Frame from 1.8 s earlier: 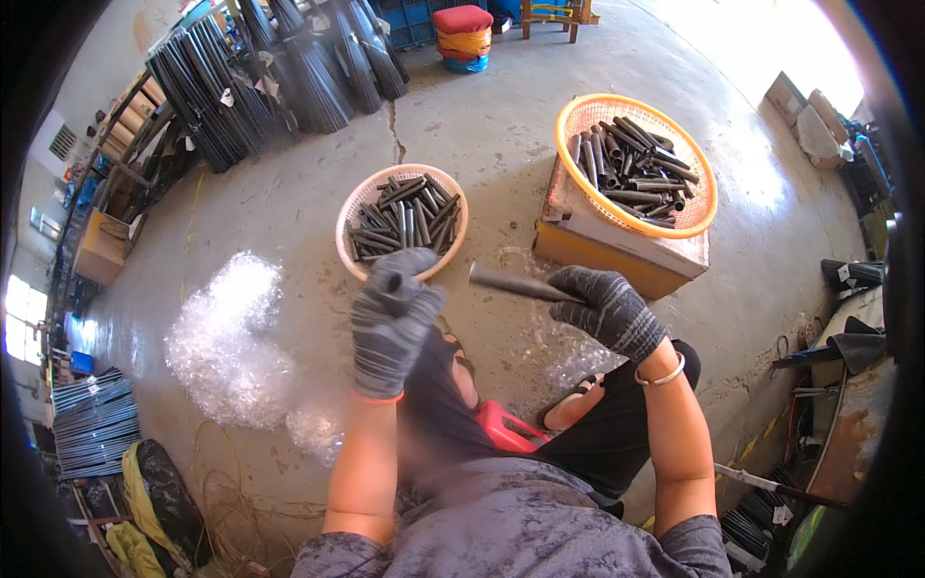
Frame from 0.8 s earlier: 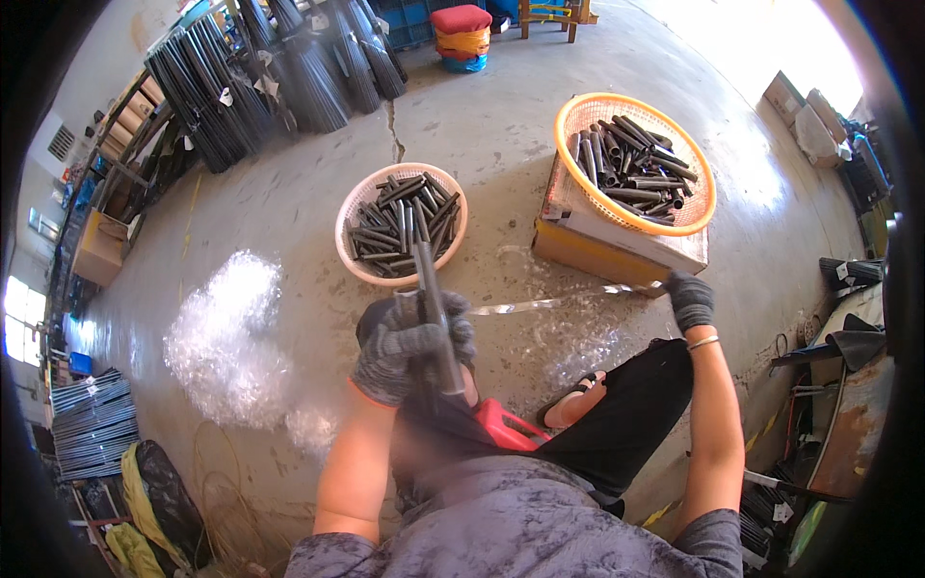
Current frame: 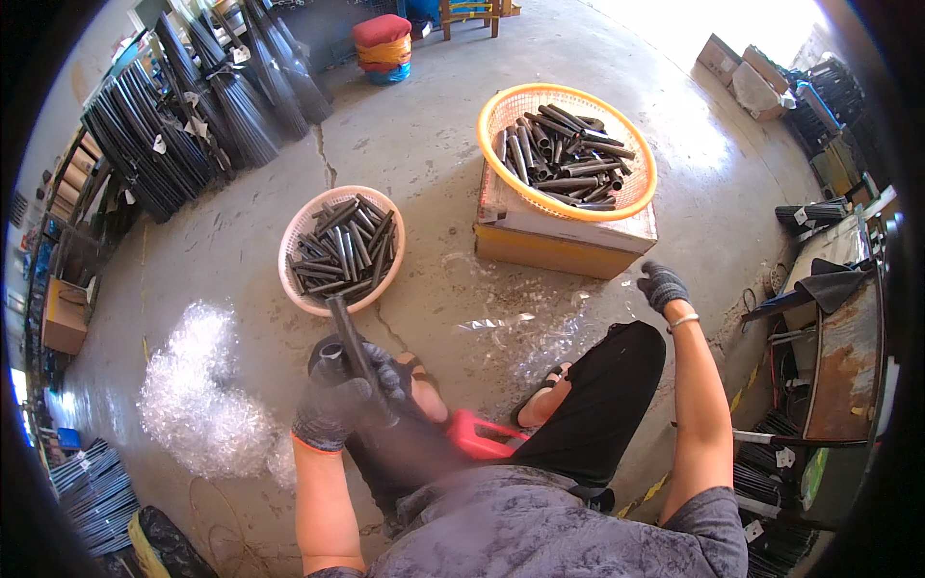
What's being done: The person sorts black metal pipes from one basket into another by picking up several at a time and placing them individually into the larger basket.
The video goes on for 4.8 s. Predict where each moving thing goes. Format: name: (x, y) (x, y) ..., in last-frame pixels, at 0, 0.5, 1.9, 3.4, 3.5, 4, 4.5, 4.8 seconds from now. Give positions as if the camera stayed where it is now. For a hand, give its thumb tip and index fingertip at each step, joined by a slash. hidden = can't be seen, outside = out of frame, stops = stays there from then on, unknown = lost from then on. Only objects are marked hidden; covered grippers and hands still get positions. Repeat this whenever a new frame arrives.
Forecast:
black pipe: (361, 361) (389, 354) (365, 342) (349, 334) (367, 330) (514, 347) (474, 342) (452, 339)
black pipe: (335, 368) (363, 368) (348, 367) (366, 374) (378, 361) (452, 372) (444, 376) (426, 372)
clear plastic film strip: (528, 318) (537, 299) (525, 302) (458, 323) (453, 322) (466, 304) (489, 271) hidden
left hand: (378, 387)/(384, 353) (395, 389)/(409, 354) (392, 393)/(401, 355) (342, 344)/(352, 304) (354, 329)/(359, 283) (455, 329)/(467, 307) (436, 336)/(445, 328) (410, 330)/(418, 326)
right hand: (635, 280)/(638, 270) (596, 280)/(589, 274) (624, 270)/(623, 268) (494, 339)/(492, 326) (495, 339)/(493, 325) (536, 292)/(527, 295) (643, 226)/(615, 181) (736, 120)/(721, 78)

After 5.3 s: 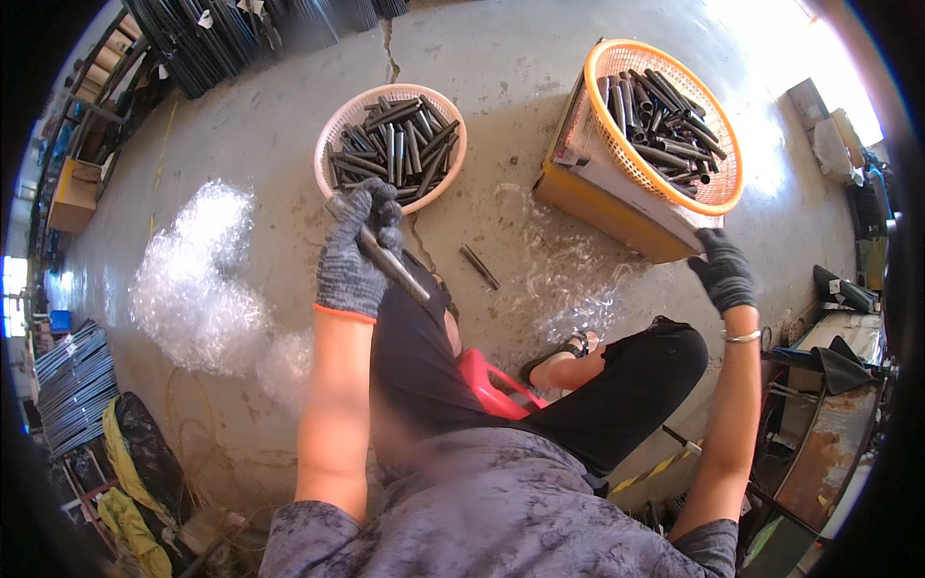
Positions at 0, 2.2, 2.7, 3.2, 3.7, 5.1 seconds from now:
black pipe: (480, 267) (609, 258) (311, 185) (417, 206) (368, 207) (338, 220)
black pipe: (382, 253) (569, 255) (345, 245) (426, 284) (390, 278) (370, 286)
clear plastic film strip: hidden hidden (602, 247) (497, 259) (525, 246) hidden
left hand: (362, 193)/(377, 182) (606, 297)/(614, 265) (328, 187)/(328, 170) (436, 215)/(430, 190) (391, 214)/(386, 193) (352, 219)/(356, 201)
right hand: (693, 262)/(698, 233) (629, 319)/(644, 227) (699, 263)/(698, 260) (502, 296)/(495, 258) (645, 257)/(657, 232) (585, 248)/(577, 248)

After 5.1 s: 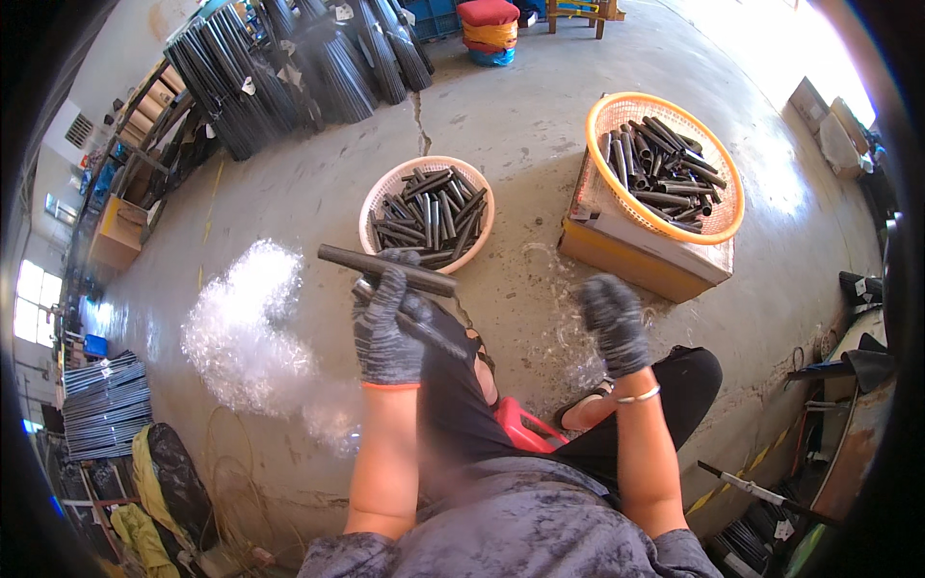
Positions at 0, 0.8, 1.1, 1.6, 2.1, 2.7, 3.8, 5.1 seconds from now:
black pipe: (387, 270) (532, 332) (482, 268) (437, 209) hidden hidden hidden hidden
black pipe: (412, 322) (535, 365) (502, 306) (516, 330) (552, 311) (563, 356) (556, 313) (559, 325)
left hand: (398, 269)/(401, 256) (535, 323)/(534, 330) (493, 271)/(491, 279) (498, 301)/(498, 297) (547, 307)/(547, 274) (540, 345)/(559, 321) (569, 337)/(564, 315) (561, 362)/(553, 324)
right hand: (594, 289)/(588, 290) (581, 352)/(584, 343) (584, 354)/(587, 346) (572, 357)/(577, 347) (580, 346)/(568, 339) (584, 352)/(568, 360) (706, 258)/(703, 256) (580, 355)/(583, 346)

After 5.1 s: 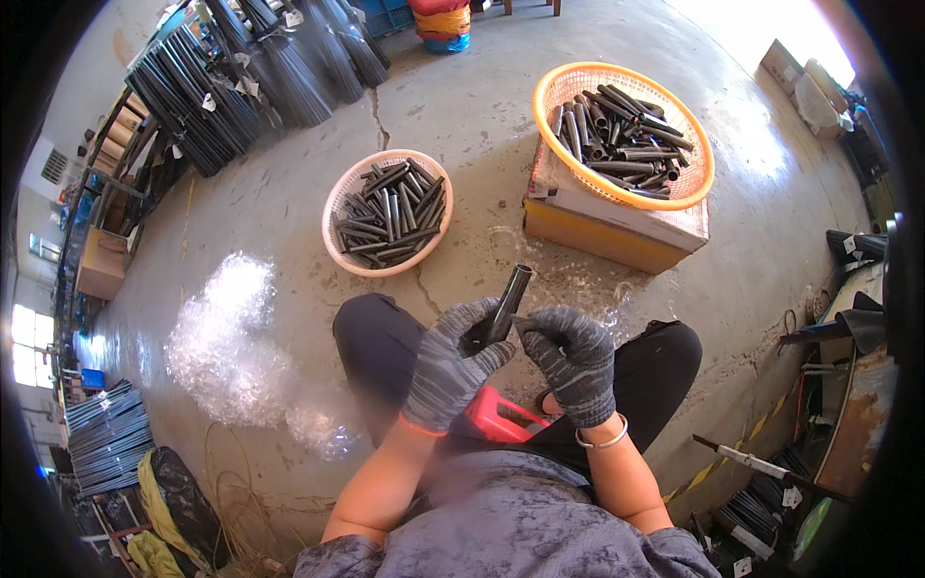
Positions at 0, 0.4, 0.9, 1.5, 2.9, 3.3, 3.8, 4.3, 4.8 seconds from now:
black pipe: (504, 311) (513, 308) (518, 322) (526, 319) (512, 319) (498, 337) (447, 342) (445, 332) (484, 343)
clear plastic film strip: hidden hidden hidden hidden hidden hidden (488, 308) (564, 294) hidden
small metal blade: (519, 319) (530, 316) hidden hidden (528, 314) (598, 289) (648, 269) (678, 257) hidden
left hand: (510, 350)/(498, 310) (515, 349)/(506, 310) (519, 352)/(507, 312) (528, 358)/(518, 310) (520, 351)/(511, 298) (495, 366)/(517, 302) (447, 356)/(481, 290) (447, 322)/(459, 308) (494, 336)/(496, 325)
right hand: (531, 341)/(532, 331) (532, 330)/(536, 319) (541, 330)/(543, 321) (544, 327)/(549, 317) (540, 317)/(540, 312) (543, 307)/(544, 301) (577, 295)/(579, 292) (679, 249)/(684, 247) (673, 232)/(671, 229)

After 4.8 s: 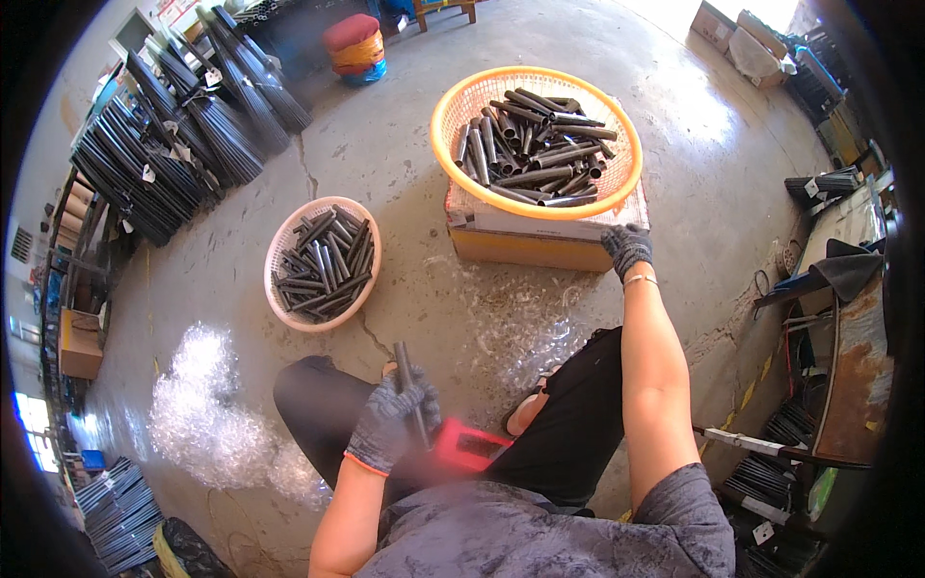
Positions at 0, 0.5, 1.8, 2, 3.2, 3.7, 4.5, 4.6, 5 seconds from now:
black pipe: (412, 394) (421, 377) (348, 417) (377, 400) (312, 422) (365, 402) (318, 401) (312, 402) (354, 378)
clear plastic film strip: hidden hidden (479, 329) (478, 333) (475, 348) (452, 370) (506, 326) (503, 336) (422, 377)
left hand: (419, 387)/(423, 373) (418, 375)/(437, 345) (358, 429)/(367, 406) (391, 417)/(398, 396) (325, 420)/(334, 393) (371, 411)/(386, 385) (327, 417)/(338, 395) (319, 414)/(327, 396) (359, 403)/(374, 375)
right hand: (615, 226)/(613, 223) (494, 328)/(467, 287) (562, 287)/(556, 279) (605, 287)/(600, 258) (634, 259)/(633, 255) (493, 359)/(481, 345) (611, 270)/(611, 264) (651, 262)/(656, 257) (450, 378)/(428, 350)

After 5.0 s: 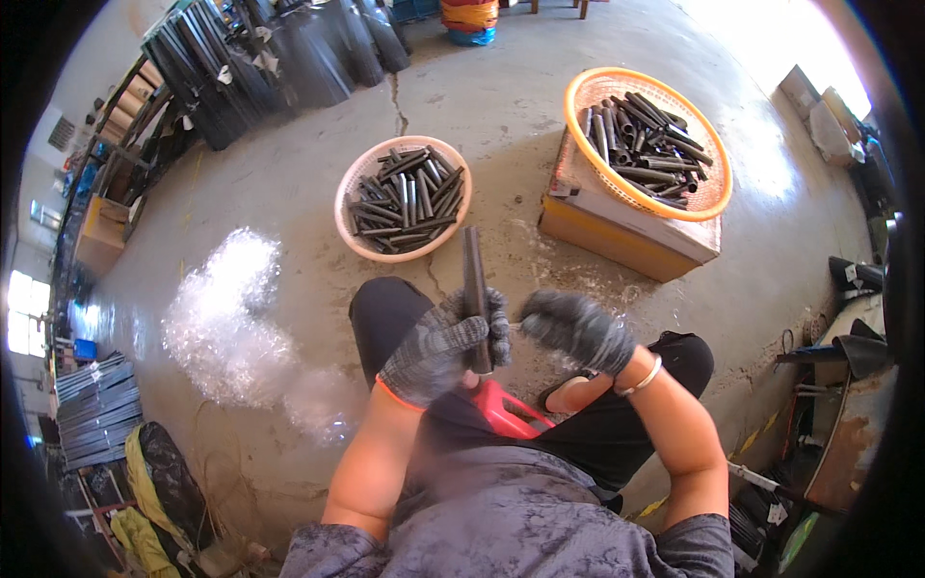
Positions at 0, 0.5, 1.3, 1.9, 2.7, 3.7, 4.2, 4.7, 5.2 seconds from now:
black pipe: (476, 299) (482, 297) (490, 287) (471, 288) (441, 293) (420, 293) (408, 297) (488, 304) hidden
clear plastic film strip: (516, 322) hidden hidden hidden hidden (491, 311) (523, 285) (547, 265) hidden
left hand: (478, 324)/(494, 302) (484, 326)/(500, 304) (491, 324)/(510, 302) (483, 329)/(499, 308) (464, 300)/(469, 277) (454, 303)/(461, 278) (432, 297)/(440, 279) (496, 311)/(500, 309) (441, 237)/(440, 237)
right hand: (544, 329)/(530, 297) (620, 307)/(617, 269) (558, 335)/(542, 299) (589, 317)/(586, 261) (629, 292)/(635, 245) (517, 325)/(509, 303) (659, 296)/(666, 267) (587, 273)/(581, 246) (609, 277)/(609, 251)

